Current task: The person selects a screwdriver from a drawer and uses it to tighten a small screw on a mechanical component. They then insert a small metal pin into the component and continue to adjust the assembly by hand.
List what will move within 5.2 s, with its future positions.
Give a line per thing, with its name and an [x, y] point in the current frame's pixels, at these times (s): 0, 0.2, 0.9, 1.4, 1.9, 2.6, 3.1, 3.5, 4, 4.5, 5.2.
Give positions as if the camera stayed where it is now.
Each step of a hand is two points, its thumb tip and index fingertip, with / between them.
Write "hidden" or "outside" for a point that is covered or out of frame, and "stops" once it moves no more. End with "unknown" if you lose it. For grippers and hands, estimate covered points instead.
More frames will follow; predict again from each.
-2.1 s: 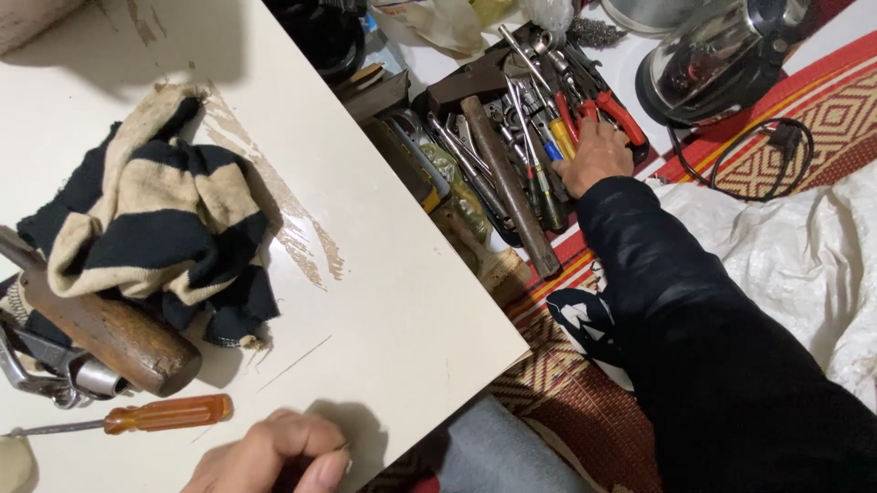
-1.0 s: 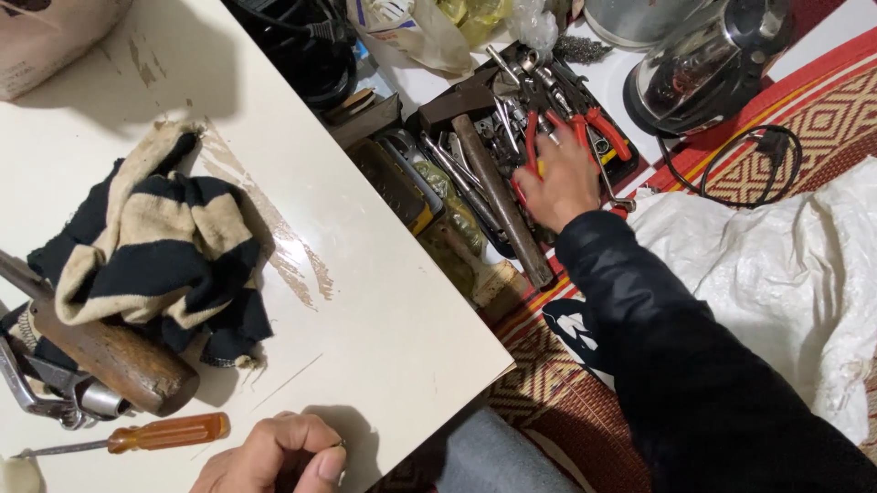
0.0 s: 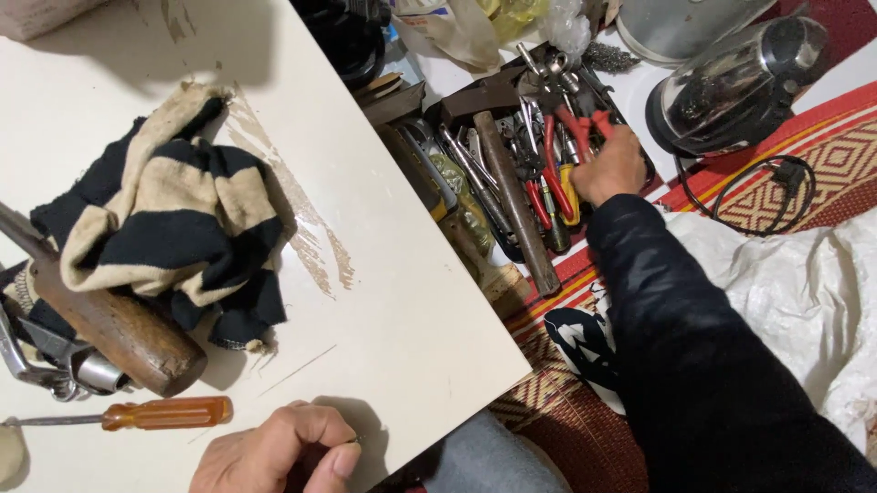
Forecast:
yellow-handled screwdriver: [569, 188] [574, 183] [594, 169] [609, 169] [587, 182] [584, 148] stops
red-handled combination pliers: [596, 120] [547, 127] [544, 152] stops
tiny metal spring pin: [355, 438] [350, 442] [352, 442] [354, 439] [357, 439] [361, 437] [361, 435] [358, 435] [354, 431] [345, 433] outside
left hand: [356, 446]/[336, 460] [350, 450]/[331, 462] [353, 447]/[335, 459] [353, 448]/[334, 461] [356, 448]/[337, 460] [359, 443]/[341, 455] [362, 445]/[341, 458] [360, 447]/[339, 459] [351, 446]/[334, 458] [342, 449]/[326, 462] outside/[308, 488]
right hand: [579, 171]/[608, 141] [549, 164]/[555, 130] [566, 177]/[584, 166] [594, 185]/[590, 179] [576, 203]/[582, 193] [584, 152]/[578, 144] [591, 170]/[597, 162] [600, 169]/[604, 163] [601, 169]/[604, 149] [605, 166]/[613, 148] [648, 180]/[655, 152]

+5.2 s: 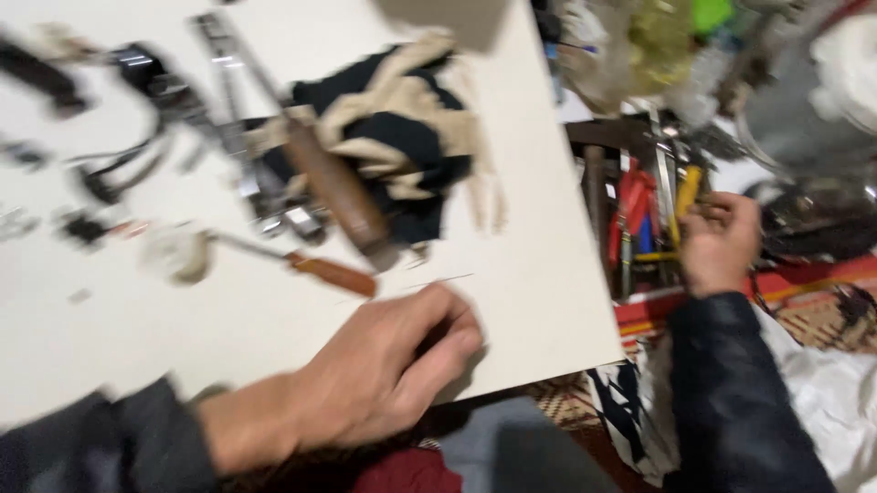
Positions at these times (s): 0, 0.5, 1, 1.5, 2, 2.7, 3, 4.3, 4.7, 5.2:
clear-handled tester screwdriver: [710, 214] [525, 423] outside outside outside [275, 475] [265, 469] [252, 483] [245, 491] outside
tiny metal spring pin: [383, 388] [278, 463] outside outside outside outside outside outside outside outside
left hand: [462, 345]/[460, 348] [249, 480]/[273, 463] outside outside outside outside outside outside outside outside
right hand: [695, 223]/[707, 201] [528, 485]/[465, 368] outside/[242, 458] outside/[161, 485] outside/[181, 463] [259, 491]/[222, 423] [258, 492]/[213, 429] outside/[190, 434] outside/[190, 442] outside/[194, 448]

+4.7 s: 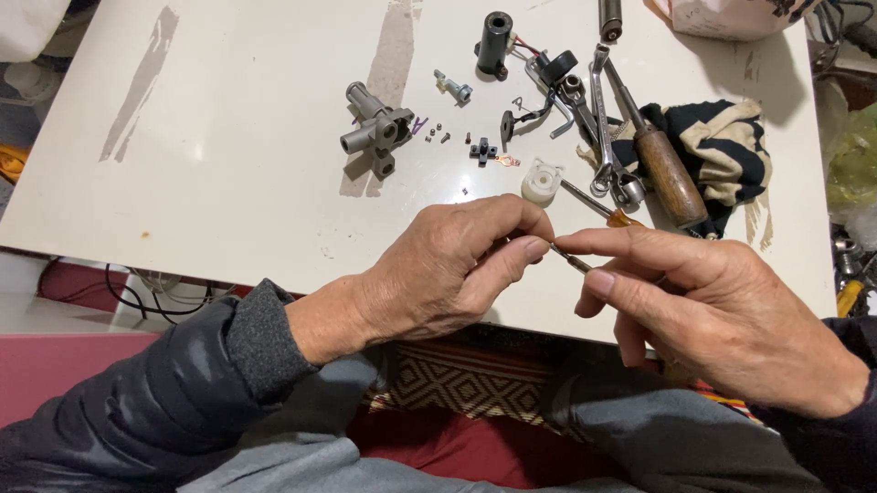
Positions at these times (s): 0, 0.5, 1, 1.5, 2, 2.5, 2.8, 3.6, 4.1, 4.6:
clear-handled tester screwdriver: [611, 288] [639, 321] [635, 328] [633, 328] [631, 326] [622, 292] [624, 298] [629, 312] [621, 311] [618, 320]
tiny metal spring pin: [551, 244] [552, 250] [548, 263] [550, 262] [551, 258] hidden hidden [543, 240] [540, 248] [539, 265]
left hand: [535, 251]/[542, 250] [540, 259]/[546, 245] [536, 274]/[542, 265] [534, 271]/[544, 261] [536, 267]/[545, 261] [541, 257]/[541, 265] [551, 246]/[552, 255] [532, 247]/[541, 231] [525, 244]/[522, 243] [522, 264]/[518, 261]
right hand: [603, 289]/[559, 248] [607, 281]/[553, 256] [604, 290]/[548, 264] [594, 291]/[549, 264] [591, 287]/[550, 262] [593, 293]/[564, 255] [604, 280]/[575, 242] [590, 270]/[547, 244] [584, 273]/[540, 258] [579, 282]/[539, 269]

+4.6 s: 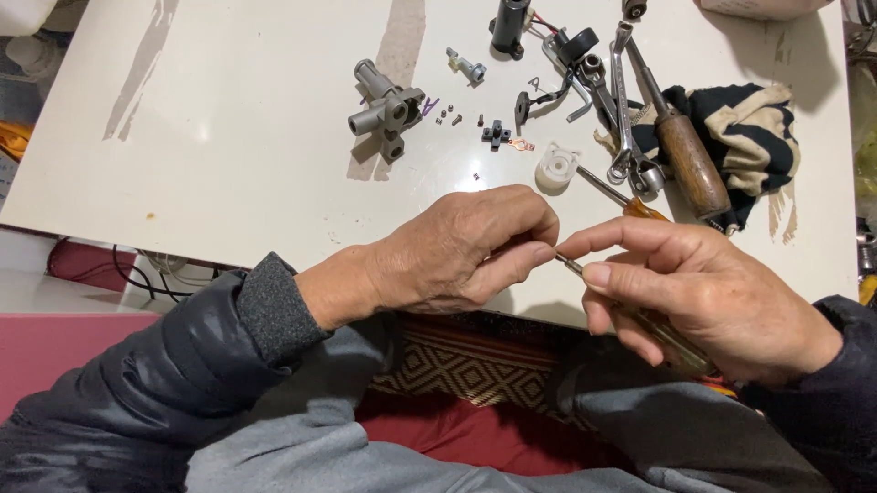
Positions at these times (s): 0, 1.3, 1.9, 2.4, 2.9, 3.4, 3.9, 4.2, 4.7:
clear-handled tester screwdriver: [636, 314] [632, 308] [637, 312] [638, 308] [638, 308] [629, 301] [611, 276] [610, 271] [600, 250]
tiny metal spring pin: [558, 255] [547, 235] [555, 240] [555, 237] [557, 244] [557, 237] [557, 226] [558, 226] hidden
left hand: [540, 253]/[536, 250] [531, 243]/[538, 237] [540, 245]/[548, 236] [538, 245]/[546, 234] [539, 247]/[546, 239] [544, 245]/[546, 237] [543, 236]/[539, 229] [541, 232]/[542, 233] [538, 225]/[546, 230]
right hand: [597, 274]/[555, 260] [597, 273]/[550, 233] [603, 274]/[553, 244] [607, 275]/[556, 245] [605, 274]/[553, 247] [605, 274]/[559, 246] [600, 264]/[558, 230] [598, 268]/[559, 230] [600, 258]/[569, 214]

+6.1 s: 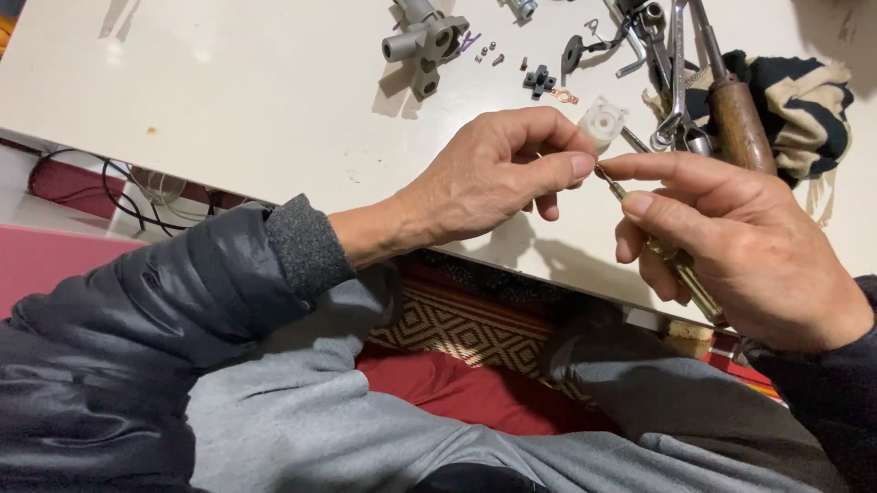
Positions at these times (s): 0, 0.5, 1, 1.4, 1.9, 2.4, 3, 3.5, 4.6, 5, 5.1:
clear-handled tester screwdriver: [662, 249] [664, 255] [667, 262] [666, 260] [661, 270] [657, 282] [654, 271] [654, 266] stops
tiny metal spring pin: [596, 163] [596, 175] [595, 188] [595, 188] [591, 200] [586, 211] [584, 195] stops
left hand: [580, 170]/[591, 170] [580, 185]/[576, 185] [577, 184]/[584, 181] [581, 181]/[581, 178] [579, 201]/[589, 190] [576, 205]/[576, 196] [567, 204]/[579, 190] [574, 200]/[577, 188] [578, 187]/[576, 184] stops
right hand: [642, 203]/[601, 171] [643, 204]/[596, 182] [642, 214]/[598, 194] [639, 216]/[595, 193] [643, 223]/[599, 205] [631, 233]/[586, 214] [634, 224]/[587, 203] [632, 217]/[592, 200] [627, 213]/[583, 193] stops

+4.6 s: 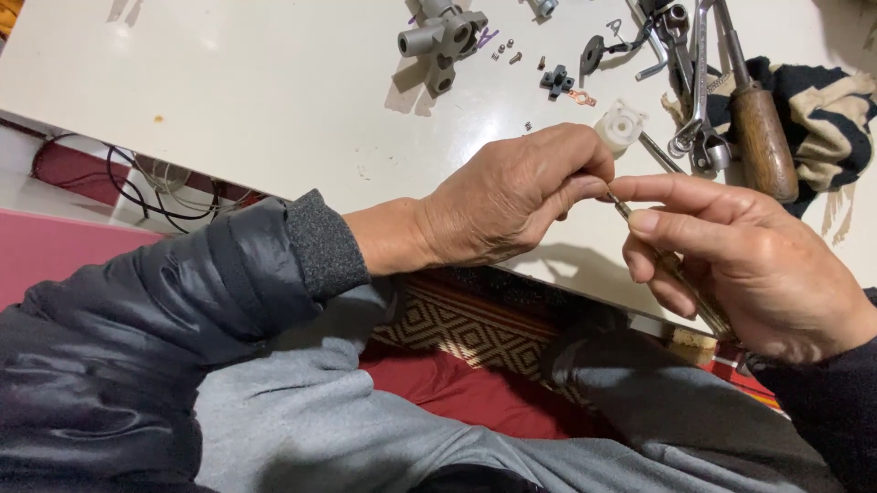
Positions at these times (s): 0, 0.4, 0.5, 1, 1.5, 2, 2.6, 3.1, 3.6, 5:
clear-handled tester screwdriver: [670, 266] [669, 266] [669, 266] [662, 272] [644, 249] [666, 253] [666, 255] [661, 251] [658, 249] [663, 210]
tiny metal spring pin: [608, 190] [607, 192] [604, 190] [599, 207] [597, 204] [599, 174] [601, 186] [596, 182] [593, 189] [586, 178]
left hand: [599, 186]/[597, 183] [597, 189]/[601, 182] [596, 192]/[602, 179] [588, 201]/[588, 194] [585, 194]/[578, 195] [580, 194]/[603, 171] [585, 181]/[590, 179] [584, 191]/[592, 179] [581, 192]/[583, 190] [571, 178]/[579, 194]
right hand: [646, 214]/[601, 191] [648, 213]/[604, 189] [648, 213]/[604, 191] [638, 228]/[602, 208] [626, 238]/[597, 210] [646, 212]/[607, 187] [641, 214]/[605, 197] [640, 217]/[610, 210] [635, 226]/[607, 222] [600, 195]/[592, 173]

